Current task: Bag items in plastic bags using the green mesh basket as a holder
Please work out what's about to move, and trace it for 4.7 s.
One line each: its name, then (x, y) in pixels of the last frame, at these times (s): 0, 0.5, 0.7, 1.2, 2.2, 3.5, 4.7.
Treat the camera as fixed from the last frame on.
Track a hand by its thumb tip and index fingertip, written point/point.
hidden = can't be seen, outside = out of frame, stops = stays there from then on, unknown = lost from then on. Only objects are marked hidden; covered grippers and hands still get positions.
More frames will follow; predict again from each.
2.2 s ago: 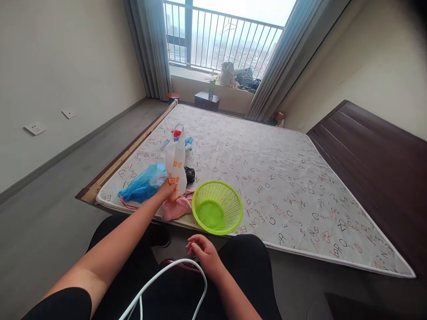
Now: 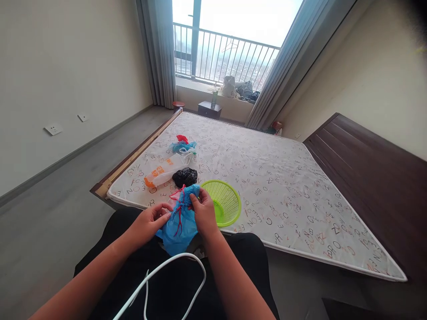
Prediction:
blue plastic bag with red drawstring: (180, 222) (178, 219) (180, 217) (174, 229) (174, 226) (180, 231) (178, 228)
right hand: (189, 194)/(190, 190) (187, 203)/(190, 192) (194, 200)/(201, 190) (182, 210)/(178, 210) (197, 199)/(198, 200) (200, 201)/(198, 203) (211, 198)/(217, 185)

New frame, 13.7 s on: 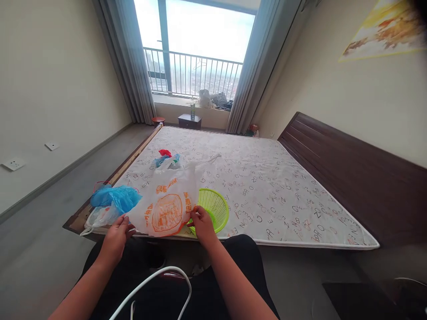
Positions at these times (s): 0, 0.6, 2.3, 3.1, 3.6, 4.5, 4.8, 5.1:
white plastic bag with orange print: (167, 204) (176, 210) (209, 206) (210, 208) (211, 209) (211, 215) (208, 219) (205, 220)
left hand: (133, 215)/(133, 214) (150, 214)/(145, 211) (204, 209)/(203, 205) (207, 207)/(201, 200) (188, 209)/(185, 203) (195, 221)/(193, 216) (185, 216)/(187, 213) (184, 218)/(184, 219)
right hand: (190, 211)/(189, 212) (204, 212)/(201, 213) (211, 222)/(218, 204) (218, 208)/(218, 201) (233, 213)/(239, 213) (228, 216)/(231, 215) (230, 226)/(230, 219) (229, 219)/(224, 216)

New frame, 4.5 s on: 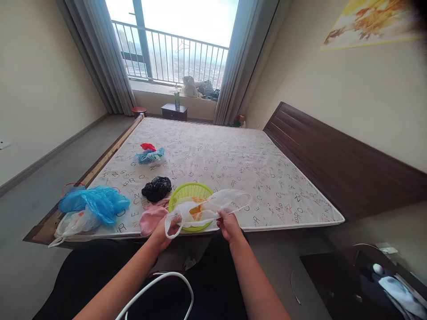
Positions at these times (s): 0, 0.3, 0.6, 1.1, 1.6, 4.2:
left hand: (181, 219)/(179, 214) (170, 215)/(173, 211) (170, 217)/(171, 217) (160, 218)/(158, 212) (177, 216)/(172, 203) (155, 210)/(156, 210)
right hand: (216, 210)/(219, 209) (218, 219)/(219, 213) (218, 212)/(212, 209) (221, 215)/(221, 214) (222, 220)/(231, 208) (228, 206)/(232, 201)

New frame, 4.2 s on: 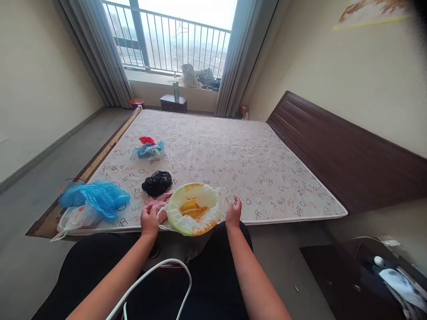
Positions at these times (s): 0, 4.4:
green mesh basket: (193, 211) (212, 212)
left hand: (155, 206)/(156, 205) (209, 214)/(203, 208)
right hand: (229, 201)/(233, 196) (218, 208)/(217, 201)

